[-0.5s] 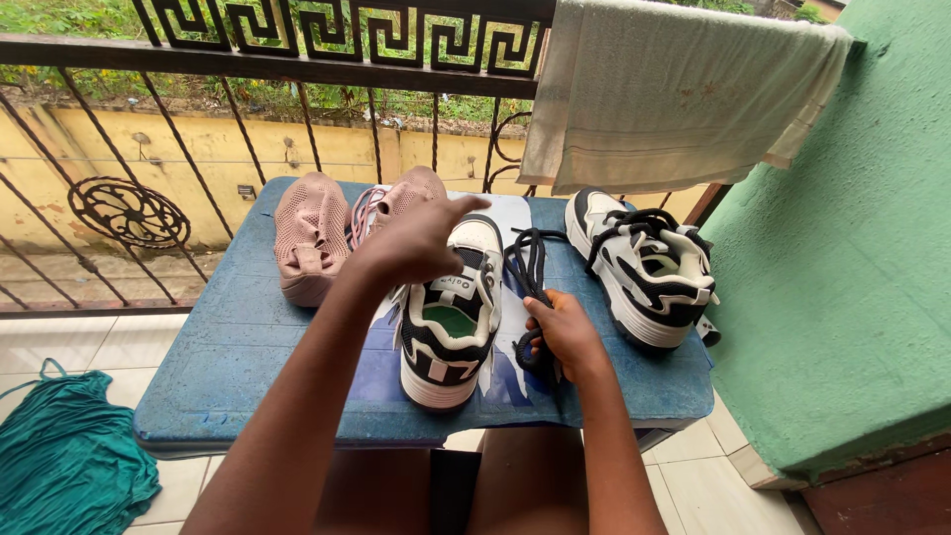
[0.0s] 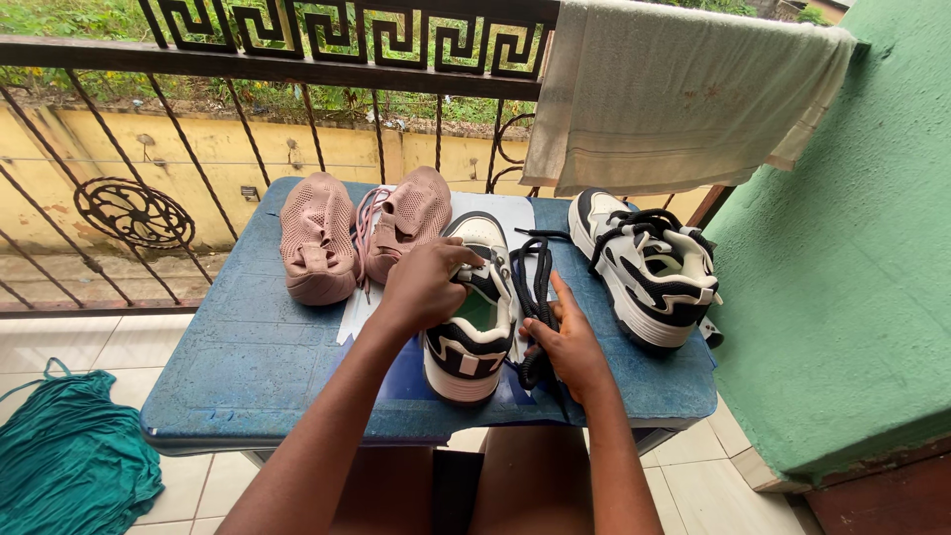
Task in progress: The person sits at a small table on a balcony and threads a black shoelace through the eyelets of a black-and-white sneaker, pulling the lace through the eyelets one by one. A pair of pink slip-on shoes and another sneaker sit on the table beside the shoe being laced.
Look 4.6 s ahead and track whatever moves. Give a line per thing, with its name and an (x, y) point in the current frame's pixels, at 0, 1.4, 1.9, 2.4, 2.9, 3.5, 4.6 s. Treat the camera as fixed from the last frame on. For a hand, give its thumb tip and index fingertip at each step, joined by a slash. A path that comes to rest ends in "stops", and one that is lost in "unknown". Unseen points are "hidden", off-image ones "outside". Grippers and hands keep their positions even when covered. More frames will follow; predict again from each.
unlaced black-and-white sneaker: (471, 309) (483, 300) (483, 301) (483, 298) (563, 232) (683, 172) (671, 276)
laced black-and-white sneaker: (645, 269) (645, 269) (645, 269) (645, 269) (645, 269) (642, 275) (531, 285)
loose black shoelace: (535, 297) (542, 297) (539, 284) (542, 275) (621, 270) (746, 261) (727, 340)
left hand: (454, 288)/(479, 264) (470, 279)/(487, 252) (474, 279)/(488, 251) (478, 279)/(489, 245) (485, 285)/(491, 281) (691, 345)/(675, 301) (481, 266)/(489, 259)
right hand: (524, 322)/(551, 273) (542, 321)/(546, 297) (503, 306)/(523, 287) (511, 299)/(509, 299) (604, 221)/(611, 210) (737, 163)/(734, 158) (711, 274)/(701, 271)

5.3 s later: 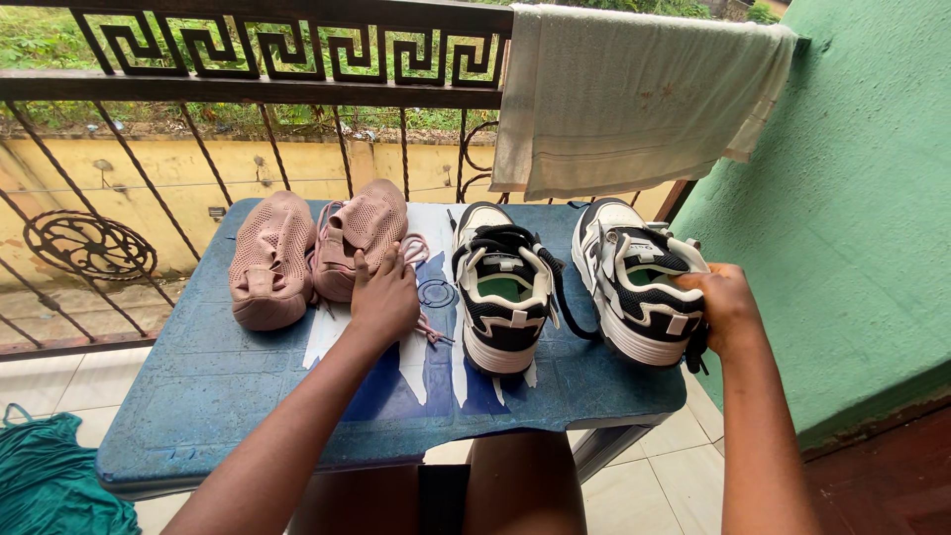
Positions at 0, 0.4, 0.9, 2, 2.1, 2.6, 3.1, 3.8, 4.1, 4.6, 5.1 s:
unlaced black-and-white sneaker: (637, 282) (637, 283) (642, 280) (581, 290) (581, 290) (581, 290) (586, 302) (579, 291) (583, 289) stops
laced black-and-white sneaker: (499, 287) (499, 287) (504, 284) (441, 289) stops
loose black shoelace: (698, 342) (700, 346) (707, 342) (704, 251) (722, 223) (572, 212) (556, 246) (622, 256) (633, 287) (640, 314) (656, 338)
pink shoelace: (418, 285) (398, 273) (376, 318) stops
left hand: (405, 288)/(403, 262) (425, 333)/(428, 310) (522, 332)/(503, 286) (534, 358)/(540, 320) (523, 359)/(526, 317) (527, 358)/(526, 360) (611, 354)/(563, 322) (551, 290)/(534, 270) (559, 294)/(540, 272) (579, 293)/(544, 275) (471, 243)/(471, 241)
right hand: (681, 277)/(670, 273) (683, 282)/(672, 276) (688, 277)/(676, 271) (703, 244)/(717, 203) (710, 226)/(724, 169) (608, 213)/(589, 197) (629, 257)/(580, 240) (640, 292)/(633, 271) (629, 328)/(642, 290) (630, 339)/(648, 310) (656, 253)/(652, 248)

